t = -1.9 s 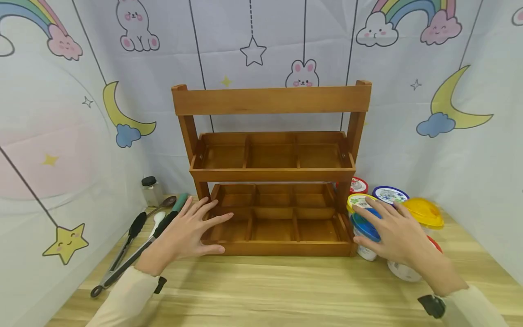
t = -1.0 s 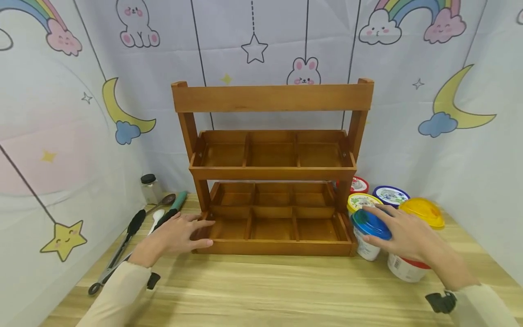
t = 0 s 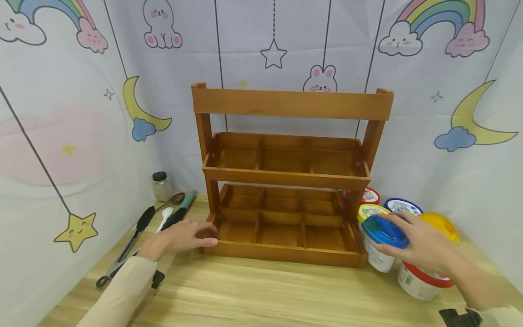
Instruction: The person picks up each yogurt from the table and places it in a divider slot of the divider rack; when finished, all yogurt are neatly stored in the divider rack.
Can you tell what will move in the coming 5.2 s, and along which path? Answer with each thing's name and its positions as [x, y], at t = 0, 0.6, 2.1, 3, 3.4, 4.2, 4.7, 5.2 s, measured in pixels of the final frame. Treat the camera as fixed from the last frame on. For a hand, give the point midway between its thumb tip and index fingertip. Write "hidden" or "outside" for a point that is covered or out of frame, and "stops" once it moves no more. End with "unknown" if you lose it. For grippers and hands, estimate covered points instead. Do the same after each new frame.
yogurt cup with translucent blue lid: [382, 243] [372, 233] [285, 215] [256, 216] [252, 222] [253, 223] stops
left hand: [214, 236] [215, 236] [215, 236] [226, 243] stops
right hand: [369, 230] [352, 219] [276, 206] [249, 210] [246, 216] [248, 220] [252, 221] [262, 229]

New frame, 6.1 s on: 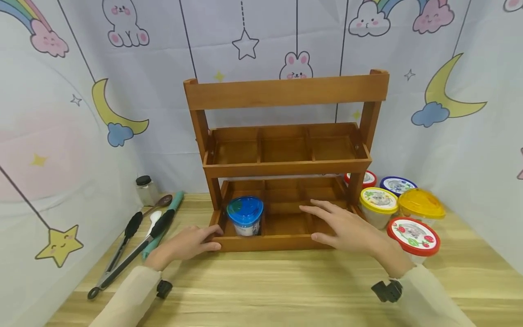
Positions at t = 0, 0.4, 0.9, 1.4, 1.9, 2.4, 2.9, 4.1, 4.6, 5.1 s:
strawberry yogurt cup with red-rimmed lid: [412, 242] [412, 242] [412, 242] [410, 244] [410, 244] [411, 243] [411, 242] [398, 240] [368, 227] [330, 214]
right hand: [300, 221] [330, 224] [368, 232] [394, 233] [400, 235] [401, 237] [400, 236] [390, 231] [361, 221] [324, 207]

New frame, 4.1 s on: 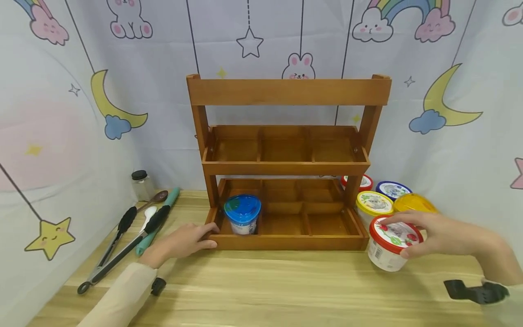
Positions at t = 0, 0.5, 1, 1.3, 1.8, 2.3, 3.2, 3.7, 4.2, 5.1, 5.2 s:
strawberry yogurt cup with red-rimmed lid: [393, 243] [365, 229] [328, 215] [311, 212] [294, 210] [290, 212] [290, 216] stops
left hand: [217, 237] [215, 238] [215, 238] [215, 238] [216, 238] [216, 237] [216, 238] [215, 237] [216, 236] [215, 228] [215, 227]
right hand: [386, 234] [358, 223] [322, 209] [304, 205] [286, 207] [283, 210] [281, 216] [284, 216] [291, 213] [340, 212] [348, 210]

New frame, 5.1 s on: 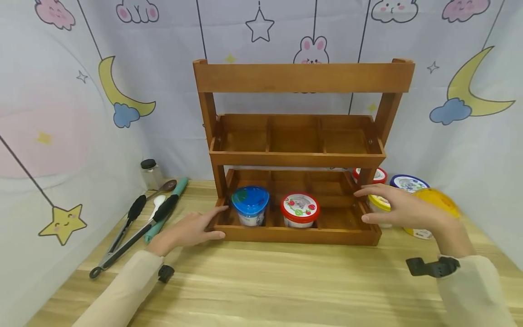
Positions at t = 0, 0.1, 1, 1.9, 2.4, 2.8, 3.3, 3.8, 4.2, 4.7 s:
yogurt cup with translucent orange-yellow lid: [431, 213] [431, 213] [429, 215] [429, 214] [428, 214] [429, 215] [428, 216] [435, 208] [433, 198] [401, 194]
right hand: [351, 207] [360, 205] [409, 198] [414, 199] [414, 199] [415, 201] [415, 201] [419, 195] [419, 188] [390, 188]

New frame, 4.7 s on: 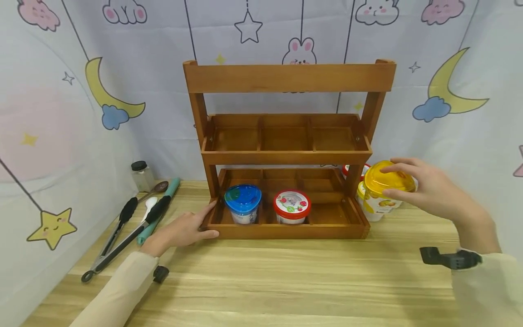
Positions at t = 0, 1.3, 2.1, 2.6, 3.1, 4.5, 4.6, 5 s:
yogurt cup with translucent orange-yellow lid: [386, 188] [337, 202] stops
white yogurt cup with yellow-rimmed lid: [369, 206] [369, 206] [369, 206] [369, 206] [369, 206] [376, 200] stops
right hand: [376, 183] [327, 199] [328, 198] [330, 198] [336, 194] [361, 194] stops

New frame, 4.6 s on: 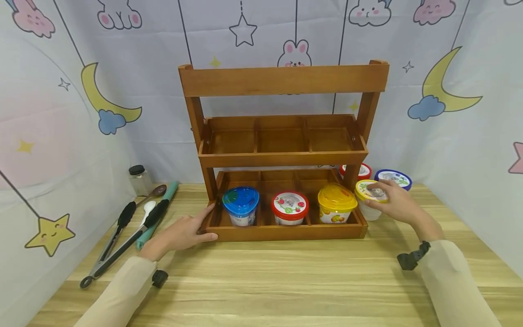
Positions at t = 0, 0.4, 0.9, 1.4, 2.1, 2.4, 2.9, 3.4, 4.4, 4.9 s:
white yogurt cup with yellow-rimmed lid: [372, 199] [372, 199] [373, 201] [375, 203] [382, 194] [391, 184] [383, 175] [331, 157] [217, 131] [214, 137]
right hand: [358, 194] [359, 195] [360, 198] [362, 200] [370, 190] [379, 181] [372, 174] [327, 161] [214, 135] [213, 142]

